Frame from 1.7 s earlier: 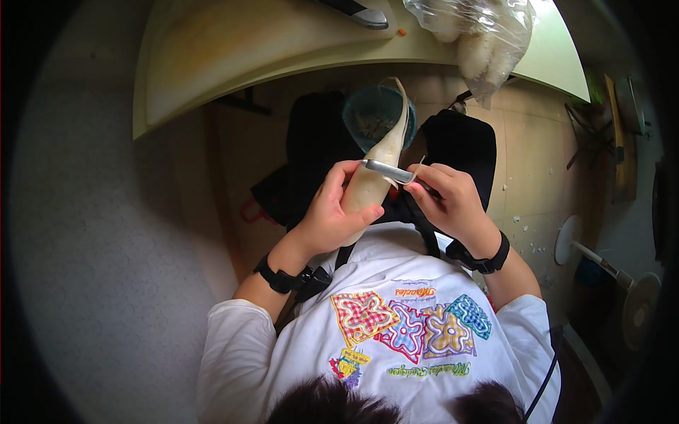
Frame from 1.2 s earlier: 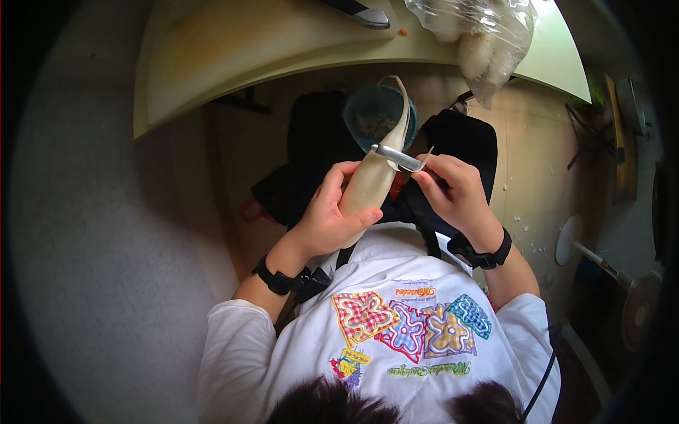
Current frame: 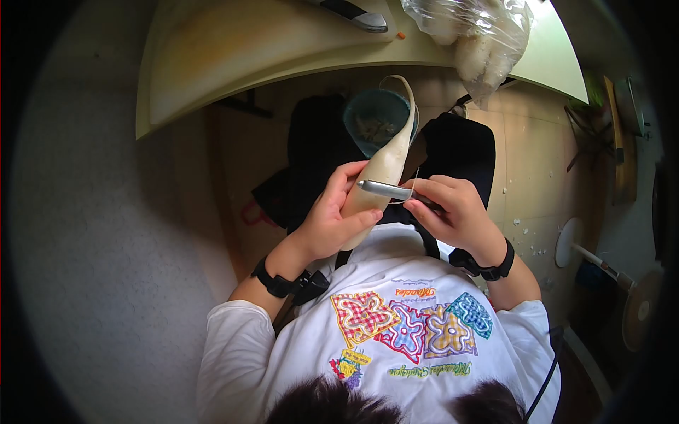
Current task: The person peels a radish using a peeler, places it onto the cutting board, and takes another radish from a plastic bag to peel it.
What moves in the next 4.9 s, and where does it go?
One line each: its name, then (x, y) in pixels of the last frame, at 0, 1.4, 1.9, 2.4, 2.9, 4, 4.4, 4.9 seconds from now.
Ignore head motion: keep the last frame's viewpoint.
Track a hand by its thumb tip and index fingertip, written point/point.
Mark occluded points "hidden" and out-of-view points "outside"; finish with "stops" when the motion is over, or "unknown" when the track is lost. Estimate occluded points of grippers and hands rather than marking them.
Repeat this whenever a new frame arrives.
white radish: (378, 178) (377, 184) (368, 179) (372, 185) (371, 192) (375, 193) (375, 193) (365, 179)
metal vegetable peeler: (399, 193) (461, 124) (407, 196) (391, 196) (399, 175) (424, 142) (440, 128) (418, 165)
left hand: (378, 213)/(372, 166) (372, 225)/(368, 170) (384, 215)/(377, 163) (386, 219)/(382, 177) (383, 225)/(381, 182) (377, 234)/(375, 184) (376, 233)/(373, 185) (372, 199)/(367, 158)
right hand: (408, 208)/(410, 193) (459, 144)/(453, 143) (414, 210)/(413, 192) (402, 210)/(404, 192) (409, 192)/(409, 181) (432, 158)/(434, 151) (447, 145)/(448, 143) (429, 181)/(429, 173)

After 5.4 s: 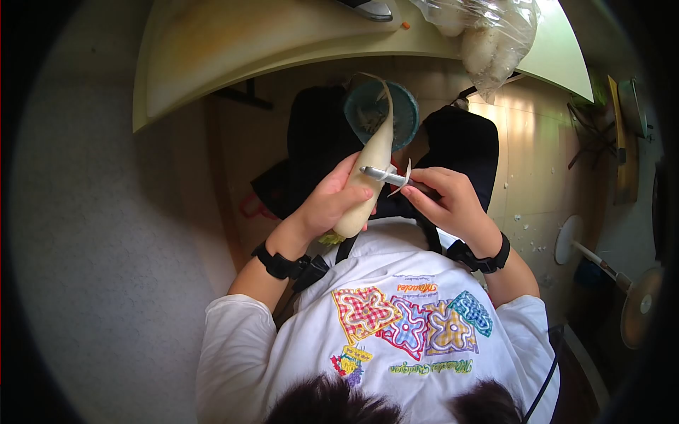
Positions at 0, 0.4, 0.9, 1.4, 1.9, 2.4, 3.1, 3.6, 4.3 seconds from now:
white radish: (368, 174) (372, 178) (378, 186) (390, 190) (377, 177) (373, 179) (391, 199) (379, 179) (369, 169)
metal vegetable peeler: (396, 180) (393, 180) (408, 145) (429, 131) (433, 154) (395, 186) (433, 120) (450, 123) (392, 184)
left hand: (373, 190)/(379, 155) (377, 200)/(381, 161) (381, 212)/(387, 164) (383, 227)/(388, 170) (377, 201)/(385, 159) (375, 199)/(384, 157) (379, 237)/(394, 180) (386, 212)/(386, 154) (364, 192)/(368, 144)
right hand: (405, 195)/(409, 181) (401, 195)/(405, 182) (421, 162)/(423, 157) (437, 146)/(442, 140) (441, 171)/(441, 163) (407, 200)/(409, 186) (442, 134)/(442, 131) (456, 143)/(453, 143) (403, 199)/(408, 184)

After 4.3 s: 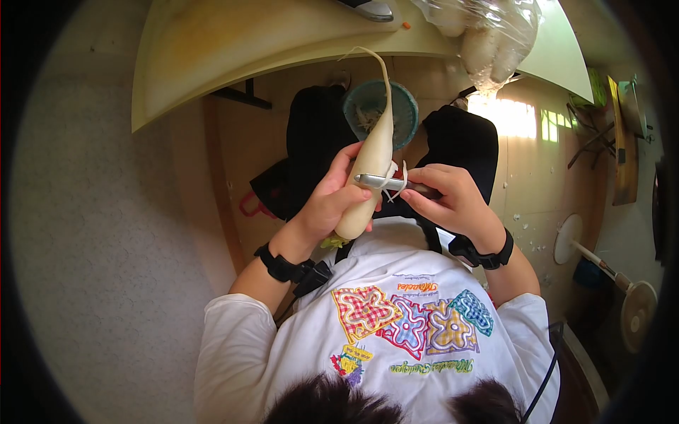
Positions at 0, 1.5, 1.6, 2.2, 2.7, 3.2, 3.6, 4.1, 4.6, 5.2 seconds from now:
white radish: (370, 170) (378, 183) (378, 182) (380, 187) (366, 174) (368, 170) (371, 169) (373, 175) (373, 180) (375, 184)
metal vegetable peeler: (394, 184) (409, 144) (408, 145) (425, 120) (433, 102) (409, 152) (393, 177) (398, 169) (402, 159) (413, 137)
left hand: (366, 193)/(369, 144) (379, 213)/(375, 158) (375, 215)/(376, 161) (381, 223)/(379, 162) (370, 200)/(369, 154) (368, 183)/(373, 149) (369, 181)/(375, 146) (372, 192)/(376, 157) (373, 197)/(381, 157) (373, 209)/(378, 165)
right hand: (405, 199)/(409, 185) (420, 163)/(423, 155) (421, 160)/(424, 153) (436, 137)/(436, 132) (440, 117)/(439, 114) (421, 169)/(422, 159) (405, 191)/(408, 177) (407, 184)/(411, 172) (413, 175)/(417, 167) (424, 155)/(429, 146)

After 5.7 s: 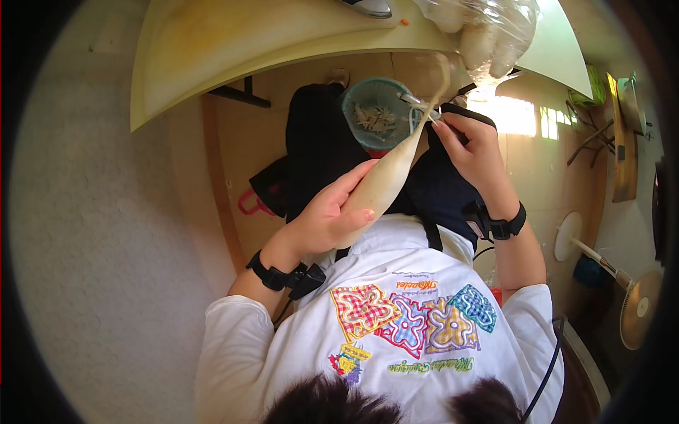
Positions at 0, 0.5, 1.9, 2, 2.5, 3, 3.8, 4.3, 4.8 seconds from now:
white radish: (383, 182) (379, 171) (376, 160) (376, 160) (381, 163) (378, 163) (384, 173) (386, 177) (396, 180)
metal vegetable peeler: (429, 111) (432, 109) (397, 169) (398, 168) (398, 171) (401, 159) (418, 133) (425, 123) (435, 112)
left hand: (376, 213)/(380, 157) (375, 197)/(376, 148) (379, 181)/(371, 141) (379, 183)/(370, 140) (387, 189)/(384, 139) (383, 186)/(376, 140) (387, 198)/(386, 148) (389, 204)/(386, 152) (392, 215)/(395, 161)
right hand: (437, 126)/(441, 123) (443, 122)/(444, 121) (413, 183)/(417, 176) (412, 184)/(418, 177) (415, 185)/(417, 175) (416, 171)/(422, 165) (432, 147)/(438, 142) (439, 137)/(444, 132) (447, 127)/(452, 124)

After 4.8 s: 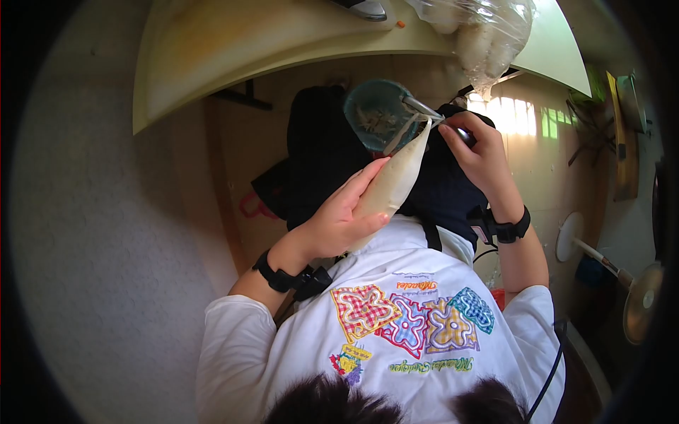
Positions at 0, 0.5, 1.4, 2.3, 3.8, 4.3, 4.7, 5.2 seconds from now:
white radish: (393, 182) (380, 168) (376, 162) (379, 175) (386, 181) (387, 178) (377, 167) (375, 169)
metal vegetable peeler: (431, 113) (442, 117) (391, 174) (409, 147) (429, 111) (437, 105) (404, 177) (396, 179)
left hand: (389, 217)/(391, 164) (380, 197)/(377, 146) (379, 189)/(372, 139) (383, 201)/(377, 148) (381, 217)/(380, 161) (383, 212)/(379, 157) (384, 201)/(376, 156) (384, 202)/(375, 156)
right hand: (443, 129)/(449, 126) (454, 134)/(456, 134) (403, 187)/(412, 179) (421, 161)/(427, 155) (438, 128)/(445, 125) (446, 124)/(451, 123) (422, 187)/(426, 174) (414, 188)/(417, 181)

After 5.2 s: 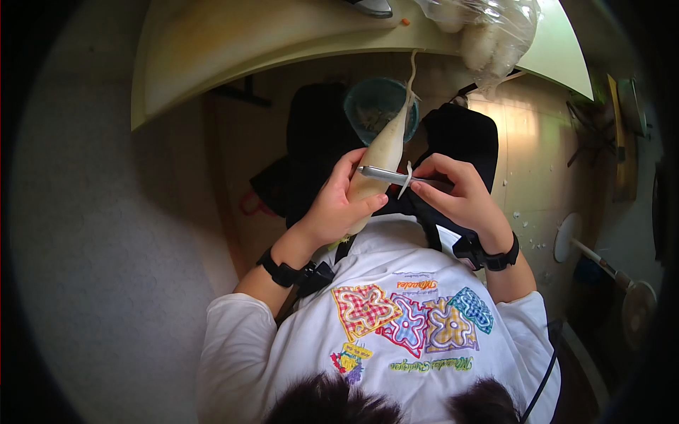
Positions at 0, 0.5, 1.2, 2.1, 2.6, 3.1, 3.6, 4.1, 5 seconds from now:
metal vegetable peeler: (398, 178) (399, 173) (417, 141) (452, 111) (398, 179) (395, 177) (412, 148) (418, 135) (390, 176)
right hand: (416, 187)/(419, 180) (416, 185)/(419, 179) (434, 152)/(437, 148) (465, 130)/(462, 126) (419, 184)/(420, 177) (415, 181)/(416, 174) (430, 158)/(433, 150) (437, 147)/(440, 143) (409, 183)/(411, 178)

